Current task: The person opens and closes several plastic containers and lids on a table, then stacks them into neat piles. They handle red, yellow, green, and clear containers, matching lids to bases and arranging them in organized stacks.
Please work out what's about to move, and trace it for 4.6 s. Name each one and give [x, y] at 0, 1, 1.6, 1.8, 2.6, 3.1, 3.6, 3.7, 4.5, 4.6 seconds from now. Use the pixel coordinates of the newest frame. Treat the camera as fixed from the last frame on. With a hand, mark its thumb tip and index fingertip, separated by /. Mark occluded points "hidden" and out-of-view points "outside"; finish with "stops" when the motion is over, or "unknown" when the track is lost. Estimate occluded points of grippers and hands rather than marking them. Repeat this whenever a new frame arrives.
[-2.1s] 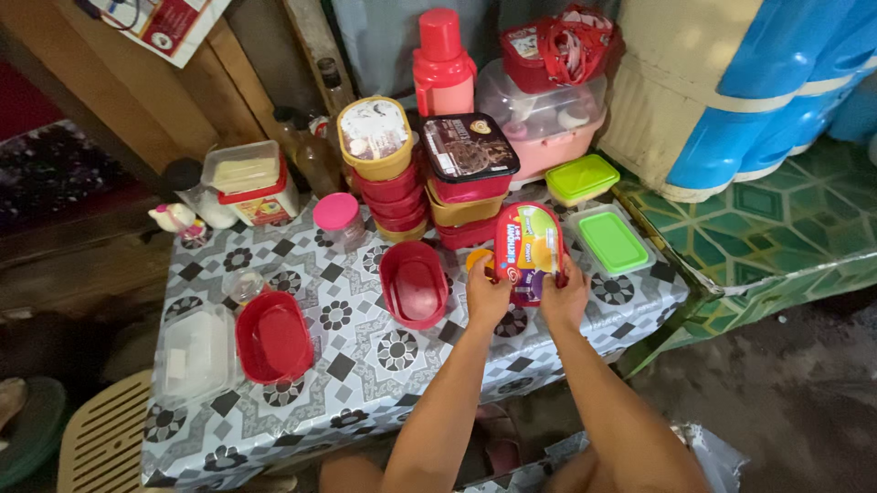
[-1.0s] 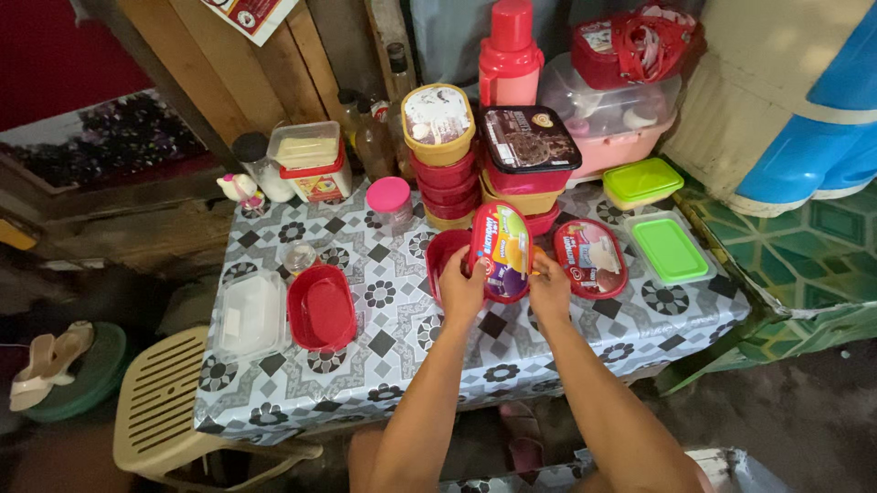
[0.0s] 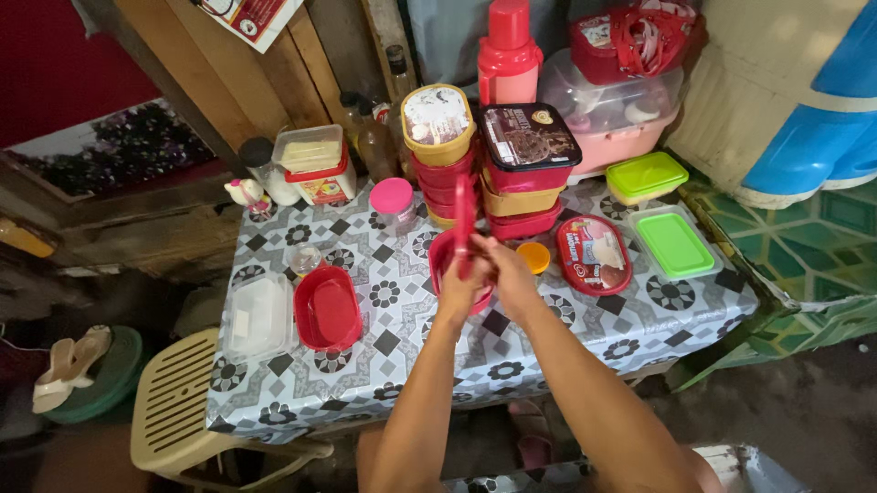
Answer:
oval lid with yellow, green and purple label: [465, 226] [453, 235] [458, 255] stops
red oval plastic tub: [449, 266] [449, 266] [449, 266] [449, 266] [449, 266] [452, 241] [452, 237] [451, 241] [486, 231] [492, 230]
left hand: [486, 262]/[480, 252] [445, 251]/[450, 247] [435, 267]/[422, 253] [434, 275]/[424, 261] [434, 280]/[424, 269] [463, 271]/[463, 242] [471, 266]/[464, 243] [471, 265]/[462, 243] [467, 262]/[444, 241] [468, 262]/[444, 241]
right hand: [491, 241]/[471, 237] [458, 261]/[455, 254] [487, 264]/[491, 245] [484, 266]/[488, 246] [484, 272]/[487, 253] [481, 273]/[482, 255] [481, 270]/[482, 252] [484, 274]/[482, 261] [474, 265]/[476, 252] [476, 267]/[478, 254]

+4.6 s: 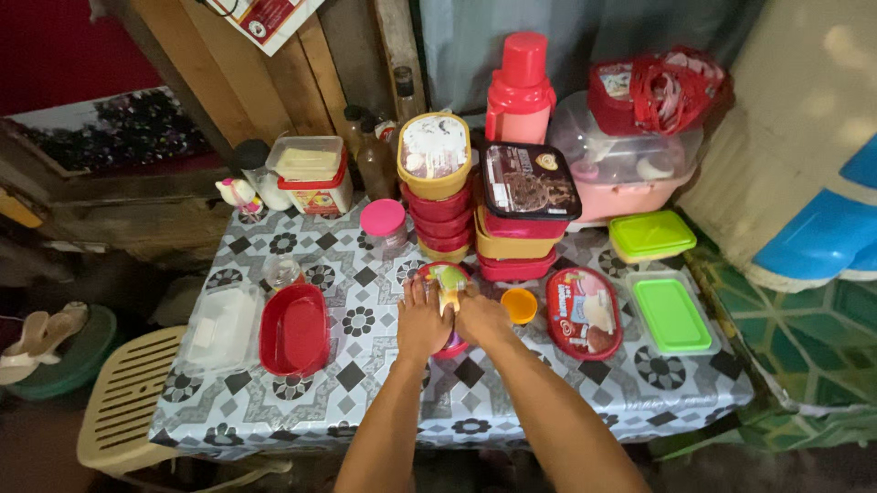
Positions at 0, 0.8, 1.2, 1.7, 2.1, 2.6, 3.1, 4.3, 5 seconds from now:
left hand: [451, 305]/[430, 279] [448, 306]/[431, 280] [448, 307]/[428, 279] [448, 309]/[429, 281] [449, 304]/[428, 276] [426, 301]/[415, 280] [432, 307]/[415, 283] [437, 303]/[418, 278] [482, 315]/[467, 282]
right hand: [459, 313]/[464, 298] [454, 314]/[461, 311] [452, 314]/[459, 307] [451, 314]/[460, 307] [454, 309]/[463, 305] [457, 318]/[459, 296] [456, 319]/[459, 297] [457, 318]/[461, 293] [494, 311]/[498, 286]

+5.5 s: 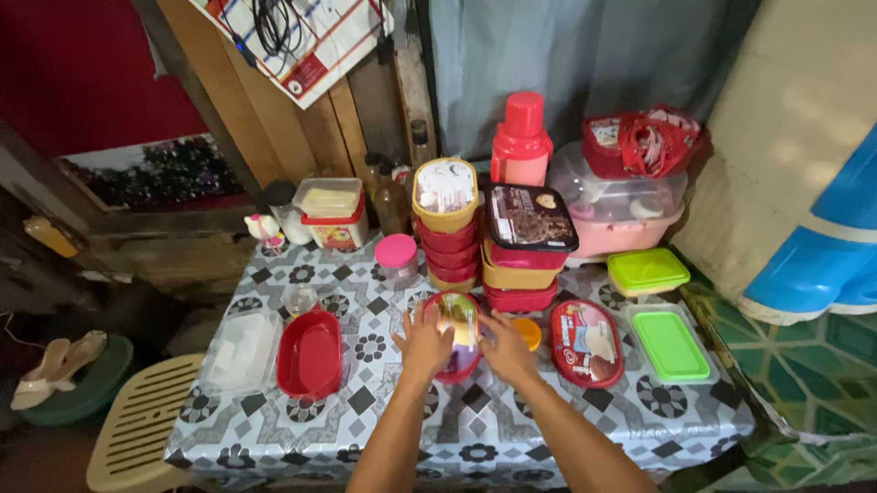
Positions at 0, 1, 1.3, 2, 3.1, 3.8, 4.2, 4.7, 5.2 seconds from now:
oval lid with yellow, green and purple label: [451, 331] [451, 331] [451, 331] [443, 327] [429, 248] [434, 182] [431, 160] [438, 162] [438, 159]
red oval plastic tub: [454, 360] [450, 359] [450, 359] [444, 356] [433, 274] [437, 213] [434, 197] [439, 199] [441, 193]
left hand: [452, 331]/[433, 304] [432, 340]/[426, 328] [429, 341]/[423, 341] [423, 344]/[421, 340] [407, 284]/[401, 270] [413, 217]/[405, 203] [409, 189]/[404, 182] [415, 185]/[409, 181] [418, 189]/[413, 182]
right hand: [479, 340]/[482, 315] [471, 351]/[483, 319] [471, 356]/[480, 336] [461, 356]/[462, 343] [456, 293]/[466, 257] [456, 220]/[465, 195] [456, 201]/[469, 182] stops

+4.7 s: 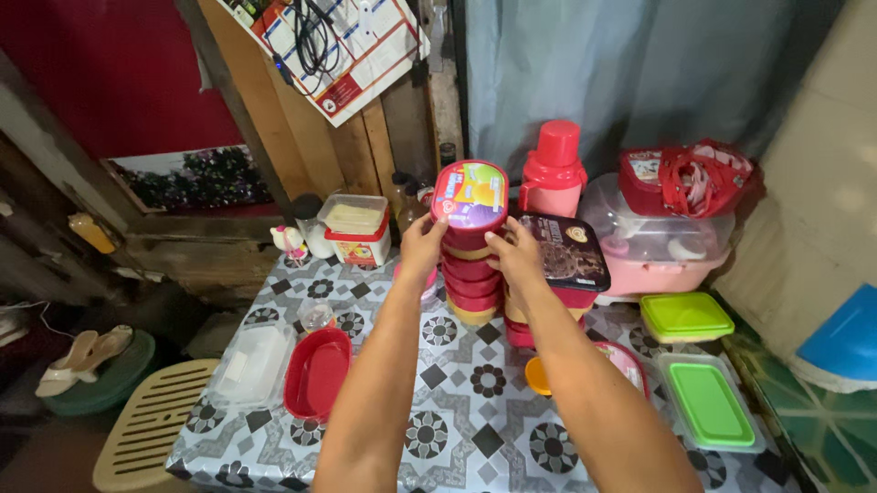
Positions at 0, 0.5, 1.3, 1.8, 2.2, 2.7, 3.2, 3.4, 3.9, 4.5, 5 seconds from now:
red oval plastic tub: [318, 373] [318, 373] [318, 373] [318, 373] [319, 370] [323, 374] [326, 374] [325, 376] [341, 373] [376, 366] [408, 368]
left hand: [445, 216]/[439, 210] [447, 220]/[442, 212] [381, 300]/[369, 280] [353, 352]/[340, 343] [357, 384]/[344, 379] [327, 380]/[312, 362] [310, 394]/[299, 383] [298, 402]/[297, 387] [311, 399]/[311, 386] [351, 389]/[350, 373] [388, 388]/[381, 375]
right hand: [488, 234]/[504, 218] [486, 236]/[504, 218] [484, 281]/[495, 256] [482, 299]/[491, 276] [479, 309]/[489, 288] [399, 342]/[406, 320] [338, 391]/[348, 361] [334, 405]/[345, 374] [355, 404]/[368, 379] [392, 398]/[402, 378] [426, 396]/[429, 382]

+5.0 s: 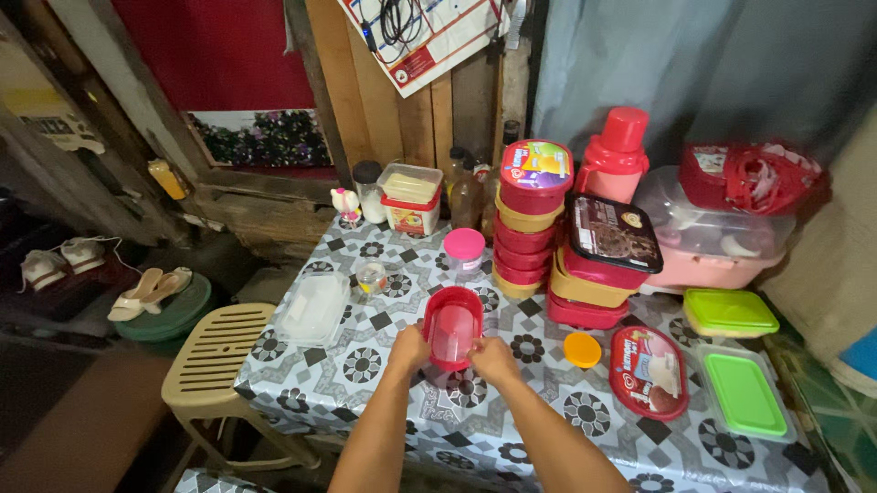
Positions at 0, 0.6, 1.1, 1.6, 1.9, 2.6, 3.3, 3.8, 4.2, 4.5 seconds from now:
red oval plastic tub: [452, 327] [485, 337] [512, 345] [524, 348] [530, 346] [543, 340] stops
left hand: [434, 342]/[428, 331] [460, 352]/[459, 340] [479, 357]/[478, 344] [486, 350]/[480, 326] [503, 338]/[496, 318] [589, 354]/[580, 329] [644, 376]/[633, 374] [641, 383]/[630, 369] [634, 377]/[626, 349] [625, 373]/[623, 354]
right hand: [469, 353]/[471, 342] [501, 360]/[506, 355] [527, 364]/[532, 343] [541, 357]/[545, 338] [552, 360]/[558, 339] [608, 365]/[615, 347] [652, 383]/[669, 361] [661, 391]/[709, 375] [676, 387]/[713, 377] [678, 381]/[708, 371]

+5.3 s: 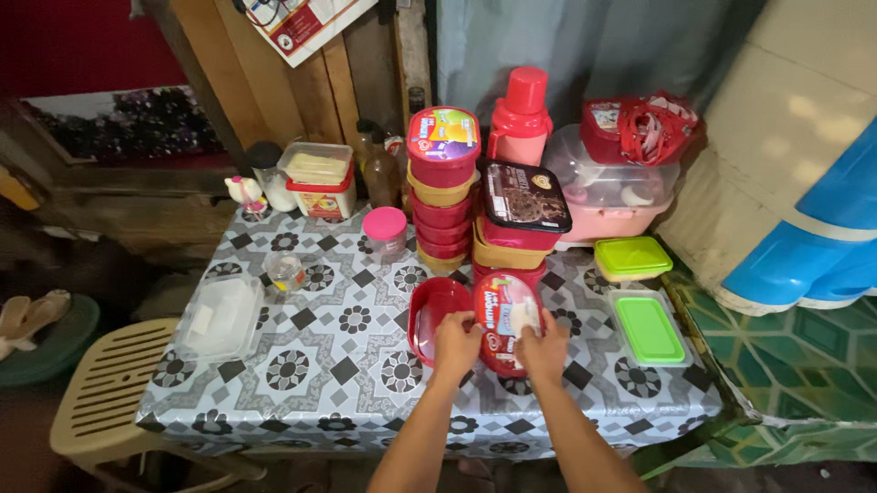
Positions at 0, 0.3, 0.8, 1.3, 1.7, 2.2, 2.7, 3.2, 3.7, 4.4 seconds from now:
red oval plastic tub: [436, 316] [436, 316] [436, 316] [436, 316] [436, 316] [436, 316] [429, 345] stops
oval lid with pink, white and brown label: [508, 322] [473, 318] [445, 313] [438, 313] [439, 316] stops
left hand: [477, 326]/[473, 318] [443, 327]/[438, 315] [415, 318]/[413, 304] [403, 320]/[405, 307] [405, 320]/[407, 309] [406, 323]/[407, 311] [433, 337]/[425, 307] [430, 365]/[423, 315] [431, 364]/[418, 311] [427, 366]/[424, 302]
right hand: [526, 332]/[545, 317] [494, 326]/[510, 303] [471, 319]/[483, 297] [468, 322]/[475, 303] [469, 326]/[475, 304] [469, 325]/[472, 304] [455, 336]/[453, 311] [449, 340]/[451, 313] [455, 351]/[451, 312] [464, 363]/[455, 324]

